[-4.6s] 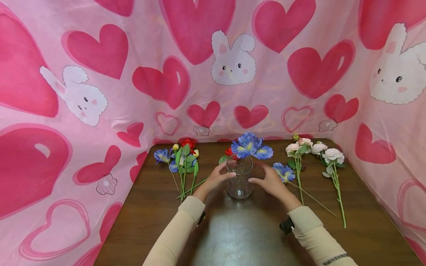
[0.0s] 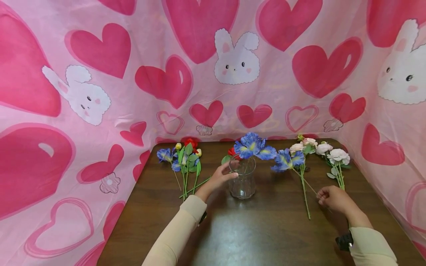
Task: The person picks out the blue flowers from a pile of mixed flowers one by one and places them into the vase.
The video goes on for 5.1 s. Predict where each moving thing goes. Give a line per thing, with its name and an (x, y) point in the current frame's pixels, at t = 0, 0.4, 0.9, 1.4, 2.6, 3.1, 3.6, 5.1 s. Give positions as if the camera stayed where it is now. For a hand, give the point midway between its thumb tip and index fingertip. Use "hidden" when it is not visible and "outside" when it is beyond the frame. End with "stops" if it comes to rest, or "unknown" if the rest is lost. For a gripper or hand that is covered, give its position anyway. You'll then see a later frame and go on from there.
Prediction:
blue iris flower: (292, 166) (295, 156) (298, 140) (297, 128) (261, 120) (243, 126) (232, 127) (223, 125)
left hand: (237, 169) (238, 170) (238, 169) (238, 170) (231, 163) (226, 152) (230, 145) (231, 137)
right hand: (323, 202) (320, 196) (315, 184) (307, 171) (276, 165) (260, 170) (250, 172) (249, 177)

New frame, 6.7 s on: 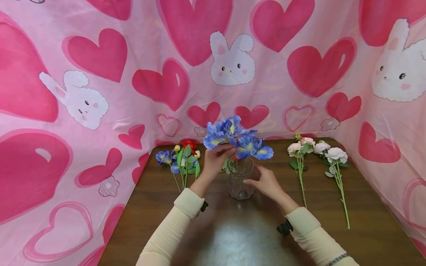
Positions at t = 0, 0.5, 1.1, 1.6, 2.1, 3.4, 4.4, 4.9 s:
blue iris flower: (228, 137) (242, 145) (255, 156) (255, 158) stops
left hand: (234, 150) (244, 156) (251, 164) (252, 168) (252, 169) (251, 164) (243, 165) (234, 162)

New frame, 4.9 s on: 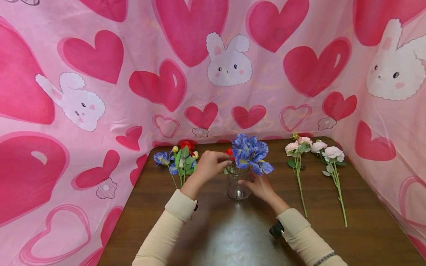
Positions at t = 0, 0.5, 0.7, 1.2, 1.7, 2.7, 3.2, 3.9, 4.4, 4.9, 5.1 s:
yellow tulip: (178, 165) (178, 165) (178, 165) (178, 165) (178, 165) (178, 165) (178, 164) (177, 164) (176, 160) (180, 152) (185, 151)
left hand: (231, 162) (214, 162) (204, 162) (186, 169) (184, 179) (183, 185) (182, 185) (178, 184) (177, 180) (183, 177) (188, 178)

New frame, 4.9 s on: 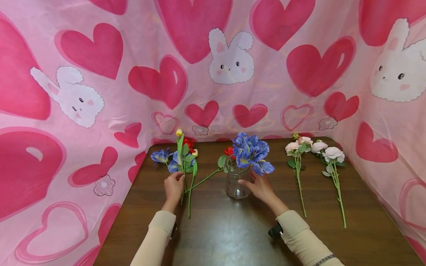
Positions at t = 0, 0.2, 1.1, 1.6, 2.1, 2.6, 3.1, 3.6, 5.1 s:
yellow tulip: (180, 150) (185, 150) (204, 160) (208, 165) (209, 166) (207, 166) (201, 167) stops
left hand: (183, 176) (188, 176) (201, 185) (202, 188) (204, 190) (201, 188) (185, 182) (179, 185) (174, 188)

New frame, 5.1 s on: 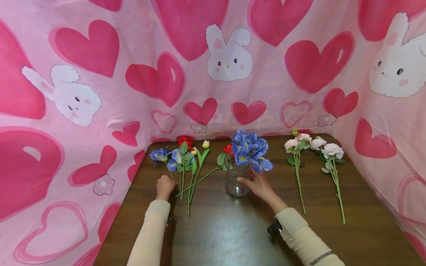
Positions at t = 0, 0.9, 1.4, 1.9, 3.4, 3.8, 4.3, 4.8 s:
blue iris flower: (162, 157) (160, 160) (160, 158) (162, 153) (179, 130) (184, 125) (193, 122) (204, 124)
left hand: (173, 186) (173, 187) (172, 186) (173, 184) (189, 171) (194, 168) (204, 167) (212, 170)
right hand: (244, 170) (244, 170) (243, 170) (244, 170) (245, 171) (246, 175) (238, 182) (225, 174)

